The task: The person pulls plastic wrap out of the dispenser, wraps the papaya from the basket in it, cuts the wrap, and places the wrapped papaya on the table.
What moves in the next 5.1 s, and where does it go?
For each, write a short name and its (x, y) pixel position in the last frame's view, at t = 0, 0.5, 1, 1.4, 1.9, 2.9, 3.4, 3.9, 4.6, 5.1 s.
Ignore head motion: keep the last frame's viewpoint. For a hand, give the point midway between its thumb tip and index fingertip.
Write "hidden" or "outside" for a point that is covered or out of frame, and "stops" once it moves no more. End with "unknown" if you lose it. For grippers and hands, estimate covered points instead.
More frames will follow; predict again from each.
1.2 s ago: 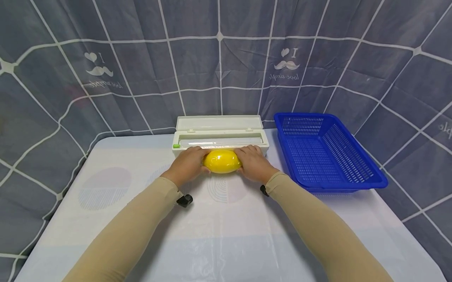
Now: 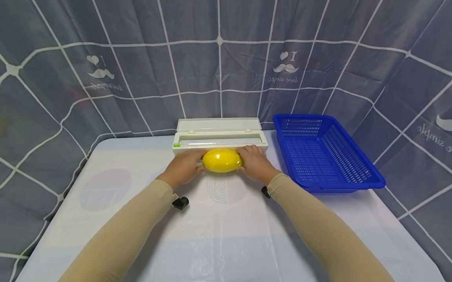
left hand: (205, 160) (208, 161) (208, 161) (208, 161) (208, 162) (205, 162) (202, 164) (198, 164) (194, 159) (178, 149)

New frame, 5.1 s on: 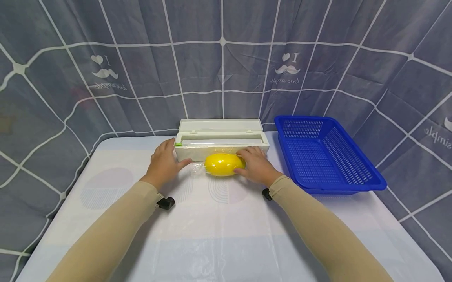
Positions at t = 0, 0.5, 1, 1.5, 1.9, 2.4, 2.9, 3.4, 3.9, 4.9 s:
green slide cutter: (179, 144) (179, 144) (179, 144) (179, 144) (179, 144) (178, 146) (180, 145) (181, 145) (183, 145) (203, 144)
right hand: (232, 163) (228, 160) (224, 158) (212, 150) (186, 139) (175, 144) (178, 144) (179, 146) (181, 146) (201, 145)

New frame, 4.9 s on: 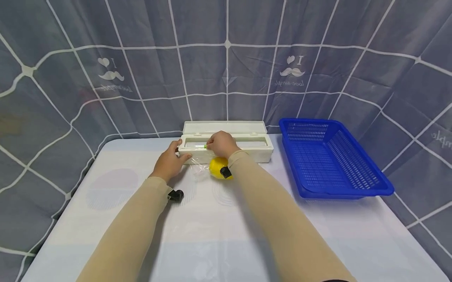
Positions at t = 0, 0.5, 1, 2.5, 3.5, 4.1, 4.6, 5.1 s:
green slide cutter: (206, 146) (215, 146) (223, 146) (241, 146) (251, 146) (264, 145) (269, 146) (269, 145)
right hand: (205, 147) (214, 146) (222, 146) (239, 146) (250, 146) (264, 144) (270, 145) (269, 144)

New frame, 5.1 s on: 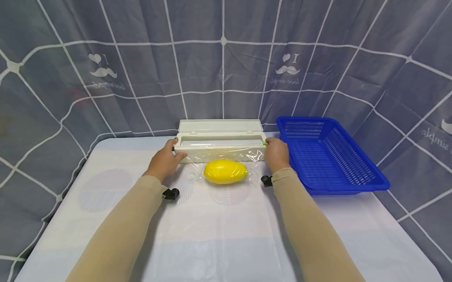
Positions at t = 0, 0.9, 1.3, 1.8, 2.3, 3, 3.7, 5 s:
clear plastic wrap sheet: (225, 162) (224, 163) (223, 162) (223, 162) (224, 165) (225, 171) stops
left hand: (178, 145) (180, 145) (182, 149) (181, 151) (184, 156) (188, 165) (187, 159) (215, 170)
right hand: (266, 142) (250, 146) (251, 146) (253, 146) (256, 152) (256, 158) (230, 165) (221, 164)

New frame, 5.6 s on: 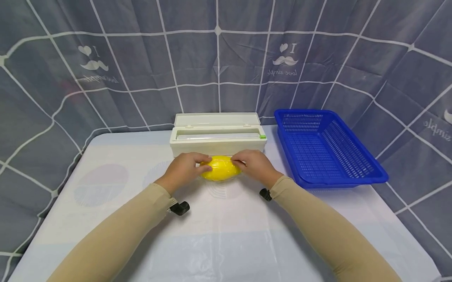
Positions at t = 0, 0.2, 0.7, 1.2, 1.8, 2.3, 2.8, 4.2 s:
left hand: (209, 165) (209, 165) (209, 167) (210, 163) (211, 164) (207, 165) (206, 168) (203, 178)

